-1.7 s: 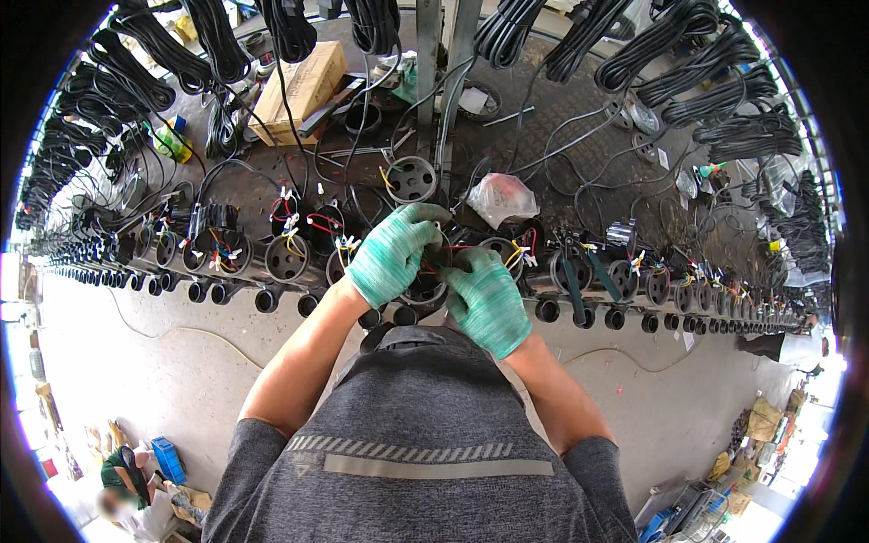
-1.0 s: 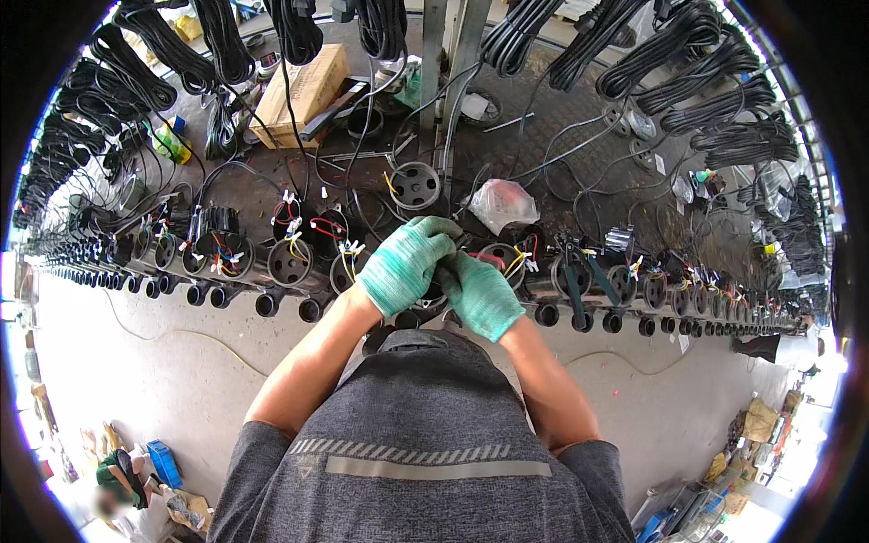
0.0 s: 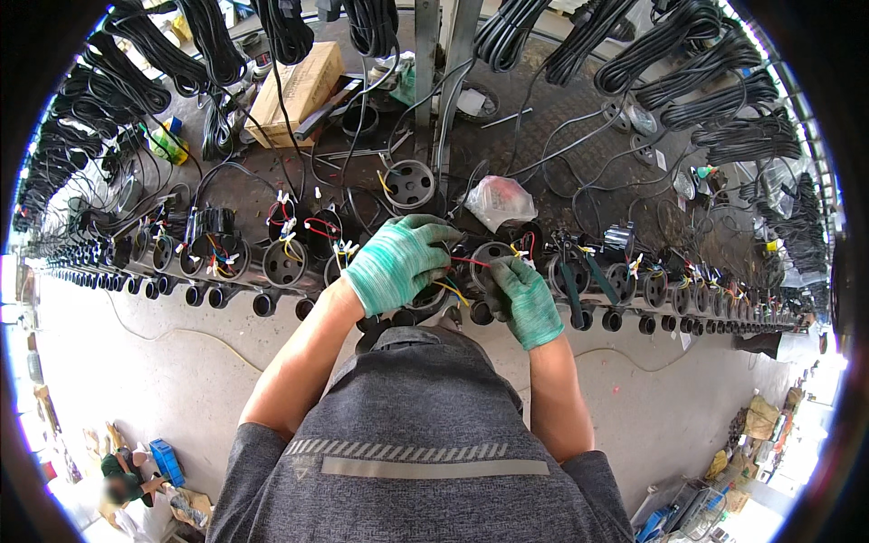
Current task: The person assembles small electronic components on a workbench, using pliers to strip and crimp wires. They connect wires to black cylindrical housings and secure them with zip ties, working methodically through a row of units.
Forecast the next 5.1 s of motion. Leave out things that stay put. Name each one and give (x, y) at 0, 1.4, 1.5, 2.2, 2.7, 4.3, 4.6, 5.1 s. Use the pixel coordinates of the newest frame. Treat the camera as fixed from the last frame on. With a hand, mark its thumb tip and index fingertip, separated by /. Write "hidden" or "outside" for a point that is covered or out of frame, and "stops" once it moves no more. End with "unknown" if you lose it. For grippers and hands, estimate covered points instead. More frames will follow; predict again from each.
black motor end cap with coloured wires: (440, 261) (423, 257) stops
left hand: (440, 275)/(447, 260) (426, 265)/(430, 253) (426, 264)/(430, 253) (429, 276)/(432, 264) (425, 272)/(430, 256) (427, 266)/(433, 251) stops
right hand: (493, 267)/(486, 272) (454, 272)/(447, 258) (457, 269)/(447, 253) (445, 263)/(445, 252) (445, 275)/(445, 267) (448, 260)/(448, 251) (460, 254)/(454, 237) (450, 257)/(445, 271)

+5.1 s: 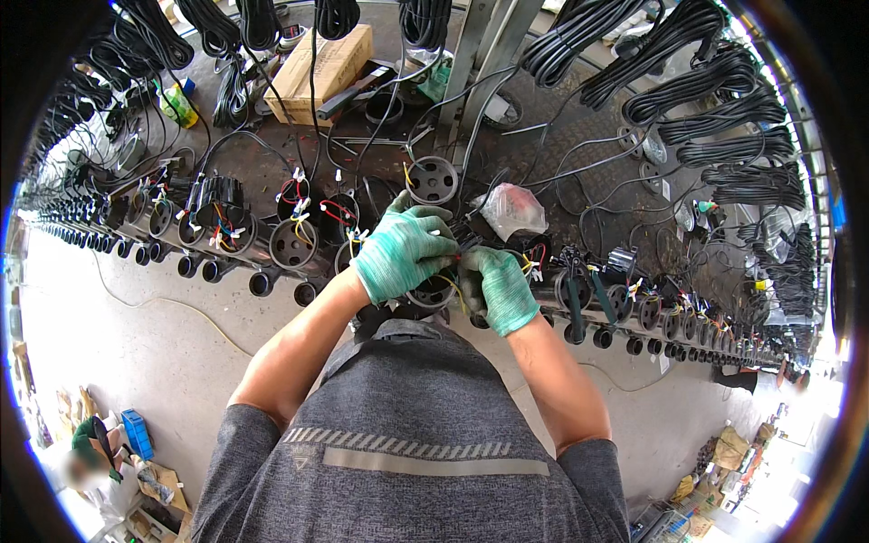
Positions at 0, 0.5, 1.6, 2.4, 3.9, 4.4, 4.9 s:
left hand: (445, 263)/(452, 248) (444, 264)/(452, 248) (443, 265)/(445, 250) stops
right hand: (467, 259)/(460, 273) (467, 264)/(464, 256) (471, 270)/(457, 246) (505, 231)/(500, 223) (463, 253)/(461, 241) (483, 264)/(496, 235) (570, 314)/(589, 261)

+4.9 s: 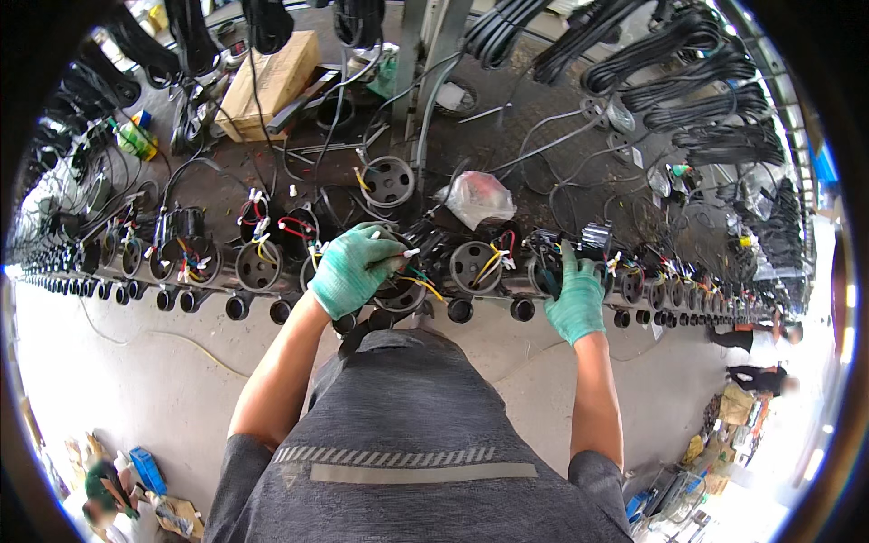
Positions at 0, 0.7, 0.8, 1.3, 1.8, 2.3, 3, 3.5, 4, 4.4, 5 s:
black motor end cap with coloured wires: (394, 263) (392, 264) (394, 266) (394, 271) (366, 259) (370, 259) (358, 253) (313, 164) (315, 136) (305, 136) (331, 153)
green-handled crimping pliers: (553, 269) (430, 274) (430, 275) (440, 292) (550, 262) (561, 263) stops
white crimp wire connector: (411, 252) (411, 253) (412, 254) (414, 255) (359, 222) (362, 221) (344, 216) (285, 126) (309, 122) (326, 120) (364, 141)
left hand: (401, 263)/(403, 250) (396, 265)/(403, 249) (396, 266)/(403, 250) (397, 265)/(404, 251) (358, 240)/(358, 226) (357, 239)/(358, 227) (337, 232)/(337, 221) (288, 149)/(280, 135) (311, 129)/(316, 110) (319, 160)/(323, 150) (361, 174)/(367, 165)
right hand: (550, 298)/(563, 242) (453, 303)/(441, 251) (449, 302)/(441, 254) (443, 323)/(429, 250) (543, 273)/(558, 235) (419, 271)/(426, 249) (384, 258)/(398, 258) (361, 179)/(363, 182) (303, 116)/(311, 112) (370, 167)/(382, 162) (401, 199)/(405, 193)

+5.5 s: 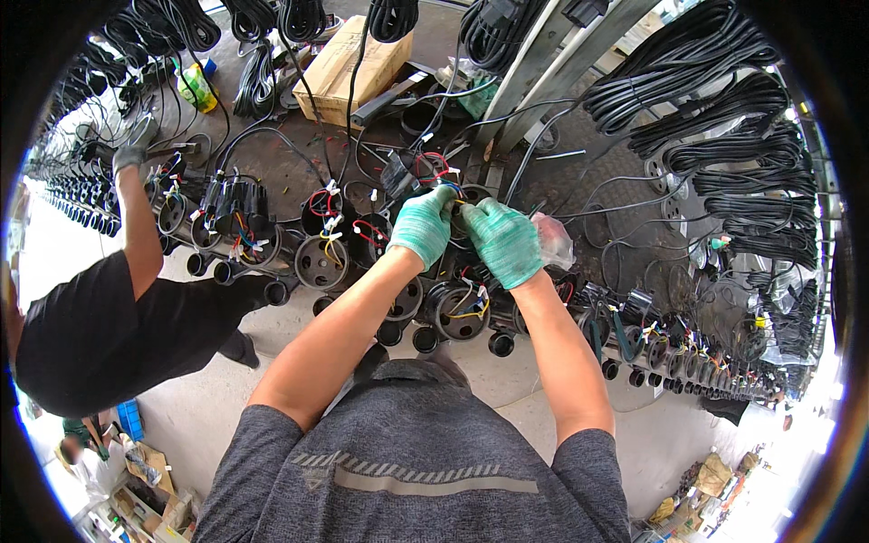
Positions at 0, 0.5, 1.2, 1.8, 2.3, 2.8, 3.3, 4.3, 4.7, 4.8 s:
right hand: (474, 221)/(467, 213) (468, 210)/(468, 202) (475, 205)/(469, 204) (468, 210)/(467, 202) (475, 214)/(469, 204) (476, 206)/(476, 200) (467, 214)/(473, 210) (536, 235)/(534, 223) (549, 234)/(546, 222) (543, 227)/(539, 216)

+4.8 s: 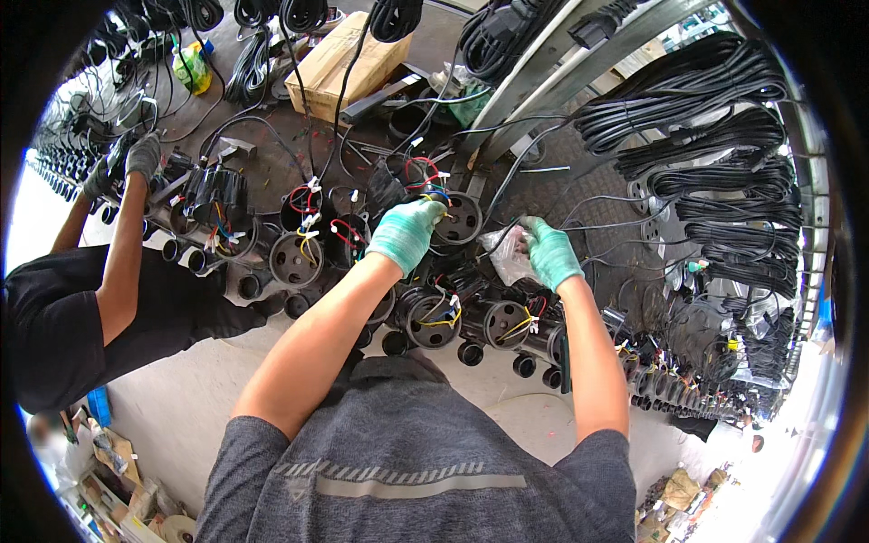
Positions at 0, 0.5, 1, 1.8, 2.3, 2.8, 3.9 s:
green-handled crimping pliers: (565, 358) (565, 358) (565, 358) (567, 305) (460, 238) (452, 235) (567, 326)
white crimp wire connector: (525, 231) (461, 220) (452, 216) (437, 212) (441, 213) (440, 211) hidden
right hand: (522, 241)/(519, 229) (459, 225)/(462, 216) (443, 221)/(452, 213) (550, 324)/(570, 277) (462, 271)/(471, 218) (455, 271)/(465, 217) (549, 345)/(576, 311)

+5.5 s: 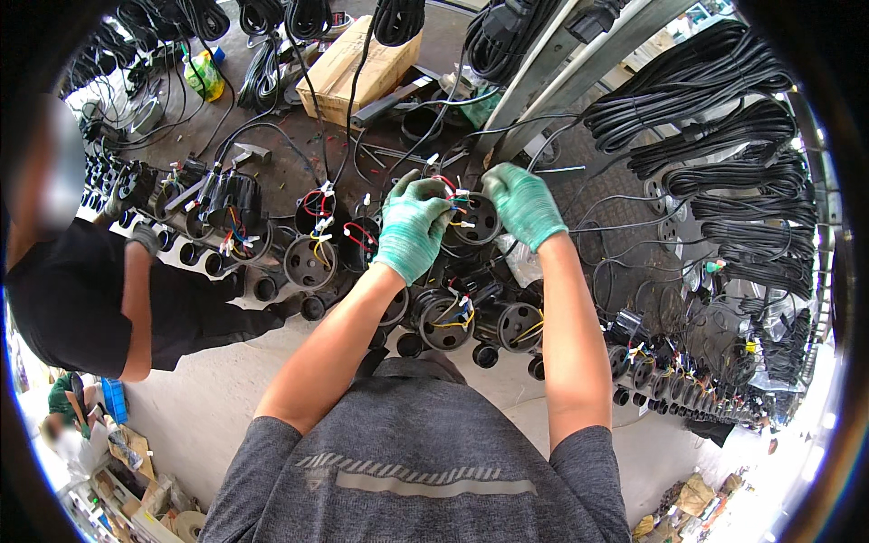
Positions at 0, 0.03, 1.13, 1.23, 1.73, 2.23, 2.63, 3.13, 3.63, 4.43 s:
black motor end cap with coloured wires: (429, 194) (430, 194) (459, 176) (454, 176) (454, 179) (457, 180) (457, 180) (457, 174) stops
white crimp wire connector: (462, 193) (462, 193) (473, 194) (474, 194) (479, 191) stops
left hand: (438, 215)/(448, 206) (439, 215)/(447, 206) (467, 198)/(471, 190) (460, 196)/(462, 189) (458, 207)/(473, 198) (467, 216)/(477, 200) (475, 211)/(477, 202) (472, 210)/(480, 201) stops
right hand: (487, 184)/(485, 180) (485, 188)/(482, 182) (499, 214)/(495, 203) (497, 217)/(493, 205) (492, 216)/(485, 202) (482, 209)/(485, 208) (482, 207)/(490, 203) (496, 207)/(490, 206) (491, 207)/(484, 215) (495, 203)/(484, 216)

